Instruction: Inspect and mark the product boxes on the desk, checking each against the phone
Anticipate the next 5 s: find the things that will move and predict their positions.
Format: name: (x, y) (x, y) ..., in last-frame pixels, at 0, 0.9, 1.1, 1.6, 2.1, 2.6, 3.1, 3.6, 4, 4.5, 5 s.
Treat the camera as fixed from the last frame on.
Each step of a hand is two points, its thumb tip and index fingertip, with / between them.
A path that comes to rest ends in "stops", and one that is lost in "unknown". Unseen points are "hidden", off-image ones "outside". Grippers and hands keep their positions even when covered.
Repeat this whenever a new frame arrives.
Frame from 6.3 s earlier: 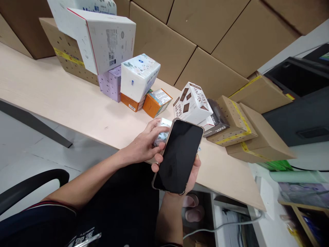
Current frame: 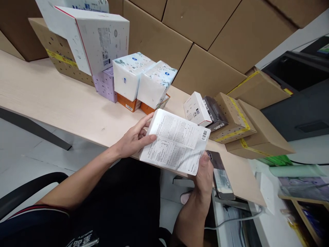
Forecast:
black smartphone: (221, 175) (221, 175) (221, 175) (221, 175) (221, 175) (221, 175) (221, 175) (221, 175) (217, 170) (215, 166) (249, 198)
black and clear pen: hidden (206, 144) (221, 151) (249, 157) (201, 130) (197, 130) (199, 130) (204, 152) hidden hidden hidden
left hand: (156, 135)/(155, 113) (155, 129)/(156, 118) (157, 133)/(157, 121) (158, 142)/(166, 134) stops
right hand: (204, 153)/(193, 144) (206, 150)/(206, 150) (220, 149)/(223, 148) (239, 143)/(232, 138) (182, 124)/(181, 123) (179, 125)/(177, 126) (183, 124)/(181, 125) (204, 149)/(202, 140) (202, 153)/(205, 143) (208, 168)/(223, 162) (275, 195)/(233, 166)

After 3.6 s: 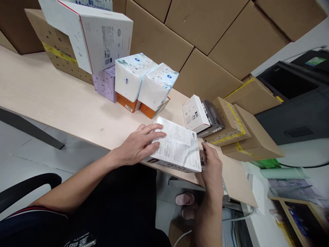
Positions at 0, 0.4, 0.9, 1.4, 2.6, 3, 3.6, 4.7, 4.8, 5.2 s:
black smartphone: (224, 187) (219, 178) (213, 169) (250, 203) (183, 155) (182, 156) (244, 186) (232, 192) stops
white Super Meal box: (174, 145) (174, 146) (174, 147) (174, 148) (162, 134) (161, 134) (175, 146) (176, 148) (176, 147) (187, 134)
black and clear pen: (203, 155) hidden hidden hidden hidden hidden hidden hidden hidden (191, 152)
left hand: (159, 143)/(166, 137) (159, 143)/(166, 136) (159, 143)/(166, 136) (159, 143)/(166, 136) (159, 143)/(166, 137) (159, 143)/(167, 137) (159, 144)/(166, 136) (154, 161)/(165, 140) (154, 160)/(165, 140) (166, 142)/(169, 136)
right hand: (202, 152)/(200, 143) (200, 155)/(203, 145) (206, 170)/(219, 164) (270, 199)/(231, 170) (199, 146)/(174, 136) (197, 145)/(170, 136) (252, 187)/(239, 165) (189, 178)/(189, 175) (187, 174)/(186, 172) (211, 142)/(210, 132)

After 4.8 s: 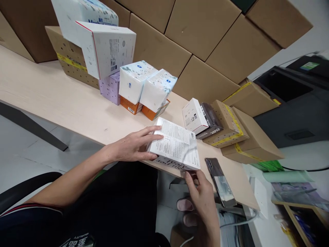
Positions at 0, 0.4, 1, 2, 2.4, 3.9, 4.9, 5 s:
white Super Meal box: (174, 145) (183, 132) (177, 108) (176, 105) stops
flat white power bank box: (195, 116) (195, 116) (195, 116) (193, 118) (196, 158) (171, 140) (172, 142) (173, 139)
left hand: (154, 157)/(164, 139) (165, 140)/(167, 135) (173, 138)/(172, 108) (162, 147)/(167, 142) (164, 140)/(168, 130) (146, 132)/(152, 122) (143, 129)/(149, 119) (144, 133)/(148, 118)
right hand: (186, 173)/(185, 172) (207, 141)/(207, 132) (192, 106)/(191, 99) (197, 128)/(203, 123) (219, 169)/(224, 166) (196, 152)/(203, 144) (185, 153)/(195, 143) (187, 152)/(194, 144)

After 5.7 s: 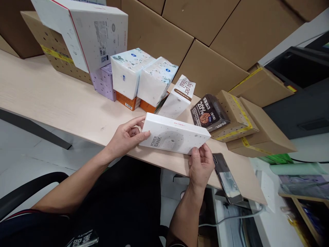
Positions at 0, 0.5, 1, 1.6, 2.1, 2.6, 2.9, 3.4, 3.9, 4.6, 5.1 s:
flat white power bank box: (175, 135) (171, 139) (176, 141) (173, 128) (174, 131) (173, 133) (175, 134) (175, 134) (175, 134) (175, 131) (175, 130)
black and clear pen: hidden hidden hidden (193, 141) (221, 150) (209, 148) (213, 146) (213, 148) (214, 148) (198, 152) (181, 146)
left hand: (150, 133)/(149, 118) (149, 126)/(147, 111) (144, 140)/(151, 119) (153, 137)/(153, 124) (149, 140)/(153, 127) (148, 140)/(154, 127) (148, 139)/(155, 127) (147, 140)/(155, 128) (147, 140)/(155, 128) (151, 138)/(155, 128) (151, 138)/(155, 127)
right hand: (194, 147)/(198, 140) (213, 153)/(201, 141) (220, 158)/(202, 139) (191, 144)/(196, 137) (215, 151)/(221, 145) (197, 139)/(200, 135) (200, 137)/(197, 137) (198, 137)/(193, 138) (198, 137)/(193, 137) (198, 149)/(195, 140) (198, 149)/(198, 140)

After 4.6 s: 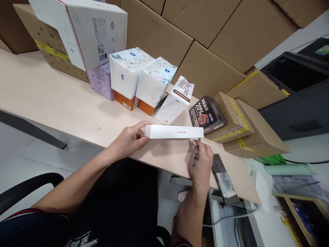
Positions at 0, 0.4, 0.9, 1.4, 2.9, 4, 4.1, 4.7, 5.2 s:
black smartphone: (225, 179) (225, 179) (217, 171) hidden (183, 168) (224, 178) (221, 181) (211, 164) (223, 184)
flat white power bank box: (174, 132) (173, 131) (174, 131) (174, 133) (160, 135) (175, 134) (175, 134) (174, 129) (181, 122)
black and clear pen: (196, 154) (180, 147) stops
left hand: (149, 139)/(154, 128) (149, 139)/(154, 128) (149, 138)/(154, 127) (148, 139)/(154, 128) (146, 141)/(154, 128) (148, 140)/(154, 129) (149, 140)/(154, 129) (154, 142)/(152, 135) (170, 148)/(165, 140)
right hand: (196, 150)/(193, 141) (196, 150)/(196, 141) (212, 170)/(220, 164) unknown

